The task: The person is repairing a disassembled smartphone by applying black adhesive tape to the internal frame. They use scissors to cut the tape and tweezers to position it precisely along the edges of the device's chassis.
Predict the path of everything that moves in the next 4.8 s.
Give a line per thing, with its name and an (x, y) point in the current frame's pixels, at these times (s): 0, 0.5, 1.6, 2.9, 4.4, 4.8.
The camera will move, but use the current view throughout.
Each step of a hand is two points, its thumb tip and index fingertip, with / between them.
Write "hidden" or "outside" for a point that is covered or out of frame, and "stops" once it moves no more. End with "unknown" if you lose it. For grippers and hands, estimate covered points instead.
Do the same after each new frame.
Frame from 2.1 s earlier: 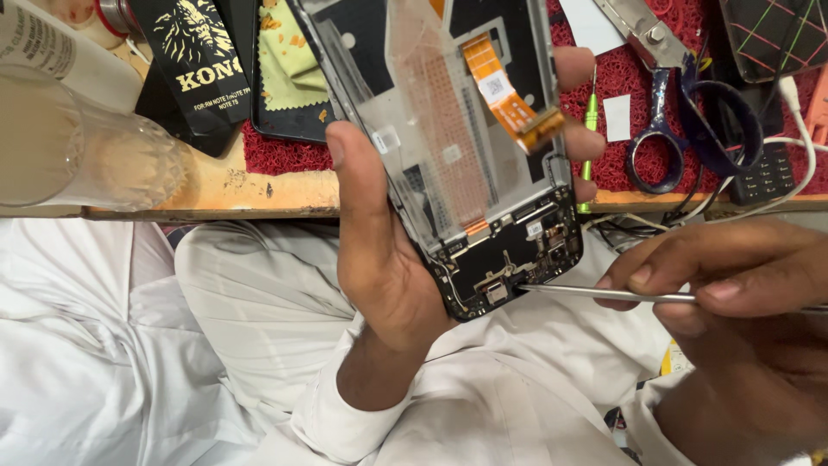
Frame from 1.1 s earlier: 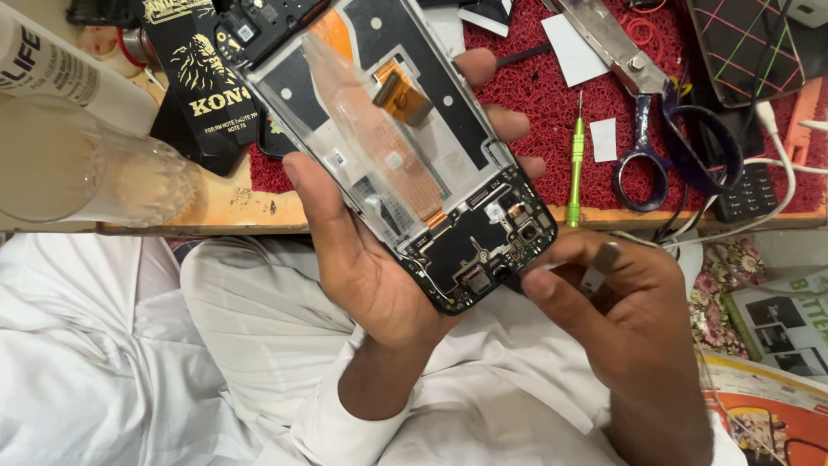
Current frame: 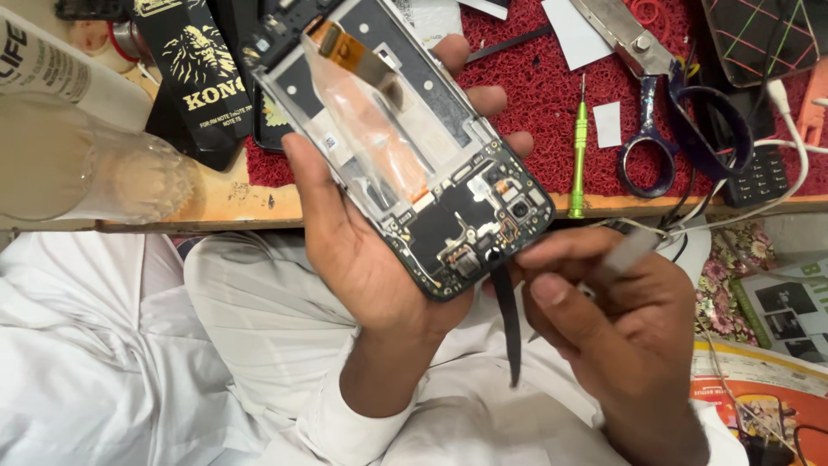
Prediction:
opened smartphone chassis: (395, 136) (408, 142) (382, 122) (366, 138) (413, 113) (399, 117)
metal tweezers: (608, 269) (591, 358) hidden (610, 283) (625, 302) (617, 297)
long black strip with gold print: (508, 324) (547, 326) (544, 329) (595, 370) (558, 381) (559, 380)
left hand: (283, 151)/(391, 71) (302, 147)/(399, 68) (276, 151)/(370, 58) (239, 163)/(380, 58) (315, 103)/(426, 33) (282, 105)/(386, 15)
right hand: (538, 284)/(535, 265) (514, 261)/(531, 260) (575, 225)/(593, 209) (535, 272)/(529, 263) (500, 264)/(487, 229) (501, 267)/(492, 229)

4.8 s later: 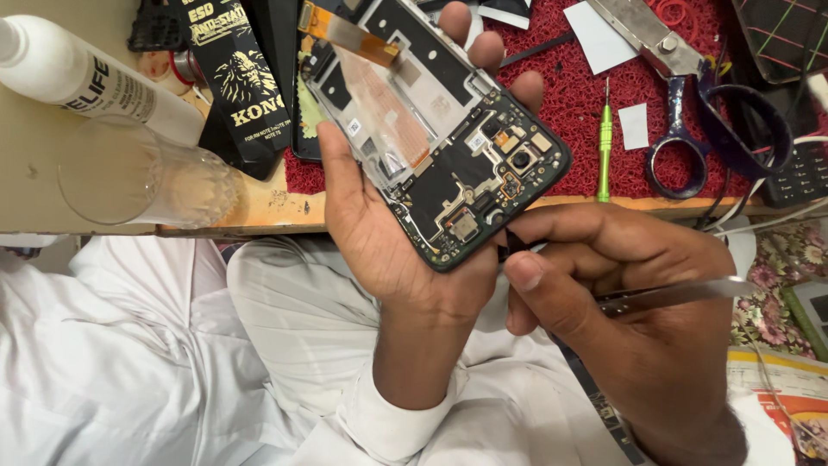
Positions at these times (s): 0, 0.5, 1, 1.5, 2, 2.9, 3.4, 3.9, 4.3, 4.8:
opened smartphone chassis: (424, 126) (413, 128) (360, 139) (337, 152) (319, 180) (539, 138) (573, 107) (568, 59) (588, 41) (572, 29)
metal tweezers: (644, 299) (646, 296) (645, 282) (663, 275) (658, 277) (670, 248) (718, 127) outside outside hidden
long black strip with gold print: (585, 382) (588, 381) (597, 385) (619, 380) (606, 371) (640, 255) (656, 199) (745, 138) outside (826, 51)
left hand: (316, 119)/(411, 31) (301, 145)/(396, 53) (243, 187)/(356, 56) (233, 244)/(379, 67) (229, 308)/(405, 89) (444, 124)/(552, 80) (552, 152)/(549, 106) (553, 92)/(554, 72) (566, 62)/(571, 40) (543, 22)/(589, 17)
right hand: (525, 268)/(516, 231) (529, 262)/(524, 231) (533, 260)/(527, 249) (551, 259)/(552, 280) (548, 259)/(545, 279) (618, 167)/(625, 132) (608, 120)/(612, 66) (810, 120)/(780, 71) (716, 72)/(742, 49) (654, 33)/(697, 19)

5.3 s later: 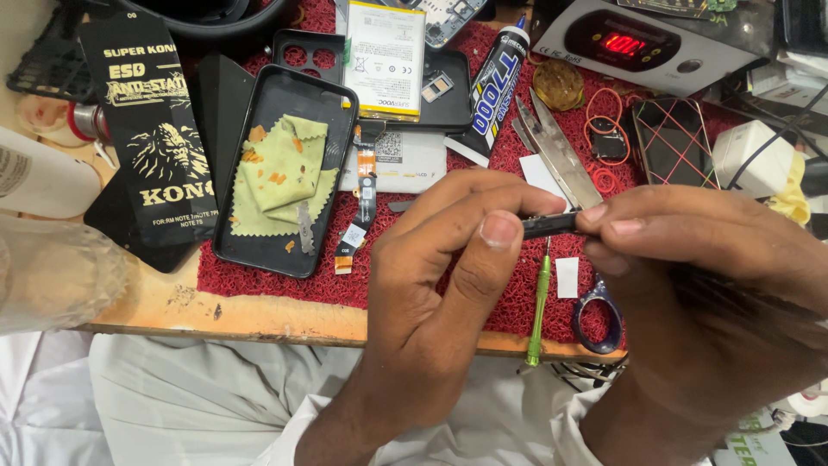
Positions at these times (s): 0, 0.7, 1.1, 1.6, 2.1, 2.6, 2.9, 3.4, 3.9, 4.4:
opened smartphone chassis: (533, 225) (549, 231) (557, 229) (570, 238) (591, 283) (523, 344) (522, 348) (571, 280) (582, 251) (575, 287)
metal tweezers: hidden (777, 380) (781, 374) (806, 364) hidden hidden hidden (672, 451) (668, 378) (644, 448)
long black strip with gold print: (724, 295) (744, 296) (755, 278) (766, 290) (758, 449) outside outside (700, 434) (691, 321) (686, 440)
left hand: (507, 215)/(552, 208) (521, 225)/(565, 213) (519, 221)/(556, 216) (532, 233)/(565, 218) (577, 346)/(572, 291) (551, 448)/(567, 439) (544, 450)/(567, 449) (558, 319)/(542, 273) (567, 257)/(551, 240) (579, 356)/(559, 298)
right hand: (594, 222)/(629, 232) (613, 230)/(637, 237) (609, 222)/(640, 236) (622, 246)/(659, 235) (647, 381)/(658, 354) outside/(627, 465) outside (590, 341)/(623, 328) (624, 255)/(653, 253) (609, 329)/(636, 325)

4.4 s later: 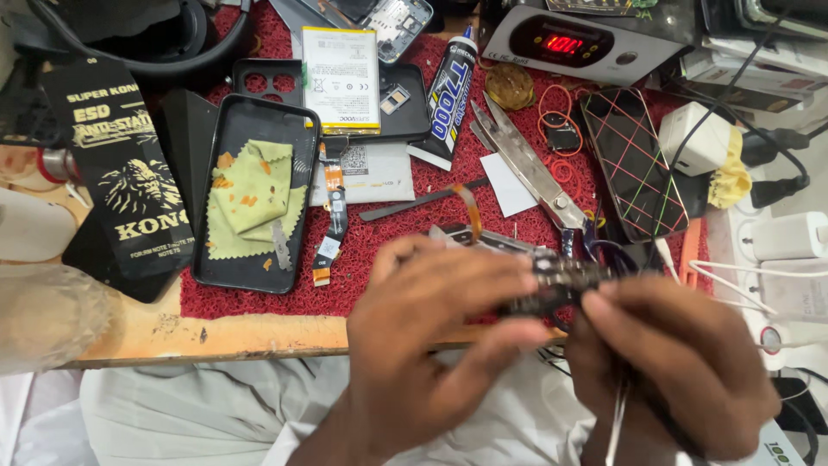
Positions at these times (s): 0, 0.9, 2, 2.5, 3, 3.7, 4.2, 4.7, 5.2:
opened smartphone chassis: (537, 272) (496, 328) (493, 332) (496, 333) (491, 320) (486, 214) (415, 206) (384, 218) (371, 219)
metal tweezers: (617, 414) hidden hidden hidden hidden (573, 219) (474, 290) (639, 239) hidden
long black strip with gold print: (653, 401) hidden hidden hidden (579, 427) (646, 314) (459, 255) (153, 160) (156, 153)
left hand: (547, 335)/(523, 284) (536, 433)/(522, 405) (526, 437)/(508, 405) (541, 436)/(510, 402) (539, 429)/(486, 380) (465, 227)/(422, 210) (441, 272)/(391, 193) (338, 254)/(334, 152) (303, 247)/(314, 141)
right hand: (578, 308)/(600, 301) (597, 455)/(610, 433) (574, 450)/(591, 432) (586, 457)/(602, 435) (617, 424)/(656, 389) (500, 229)/(521, 209) (428, 276)/(442, 262) (611, 225)/(612, 206) (658, 80)/(656, 57)

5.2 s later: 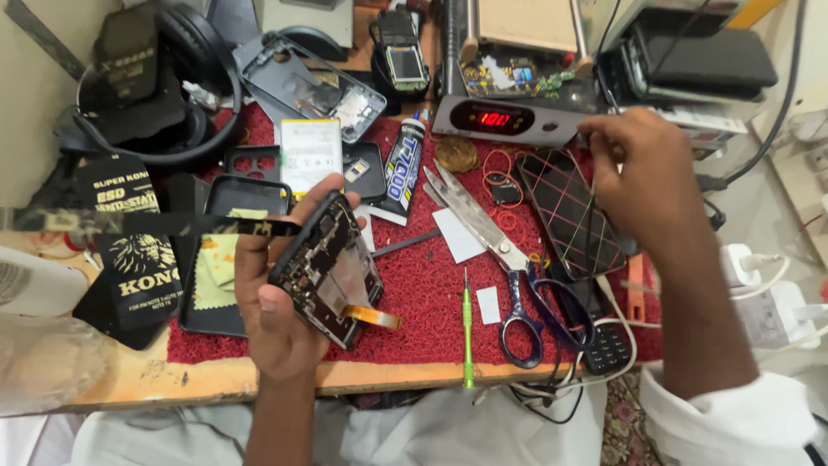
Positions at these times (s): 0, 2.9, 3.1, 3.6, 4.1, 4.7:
opened smartphone chassis: (329, 269) (381, 300) (346, 264) (360, 269) (360, 270) (361, 246)
long black strip with gold print: (149, 223) (203, 405) (201, 223) (273, 137) (290, 152) (366, 181)
left hand: (265, 294)/(282, 208) (345, 312)/(389, 262) (307, 299)/(341, 237) (316, 278)/(344, 220) (308, 261)/(346, 214) (296, 227)/(355, 191)
right hand: (588, 141)/(583, 123) (478, 89)/(448, 48) (466, 198)/(435, 135) (385, 241)/(372, 196) (348, 210)/(338, 185) (378, 179)/(430, 171)

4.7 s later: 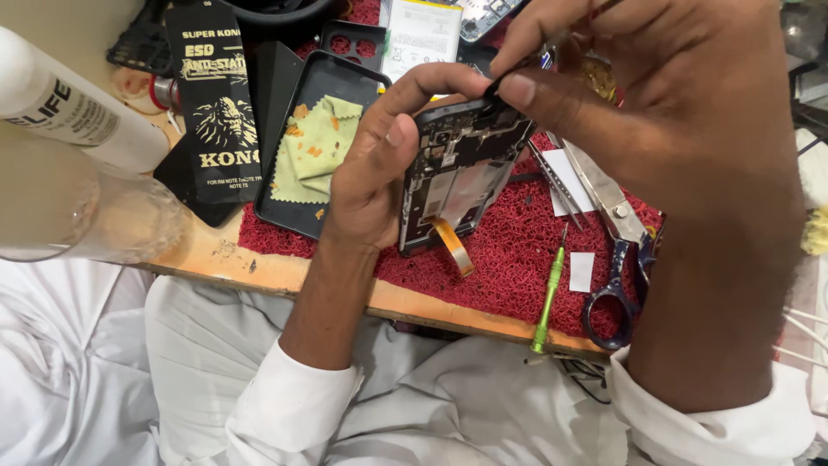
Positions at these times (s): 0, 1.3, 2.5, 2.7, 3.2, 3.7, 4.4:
long black strip with gold print: (498, 85) (495, 58) (488, 53) (488, 53) (504, 55) (535, 81) (543, 51)
left hand: (398, 127)/(468, 100) (404, 154)/(468, 118) (398, 151)/(463, 113) (396, 151)/(462, 109) (396, 147)/(470, 109) (402, 157)/(475, 117) (404, 165)/(476, 125)
right hand: (514, 85)/(591, 86) (510, 75)/(545, 72) (508, 59)/(510, 65) (512, 58)/(512, 66) (495, 75)/(500, 64) (518, 111)/(525, 94) (559, 78)/(552, 58)

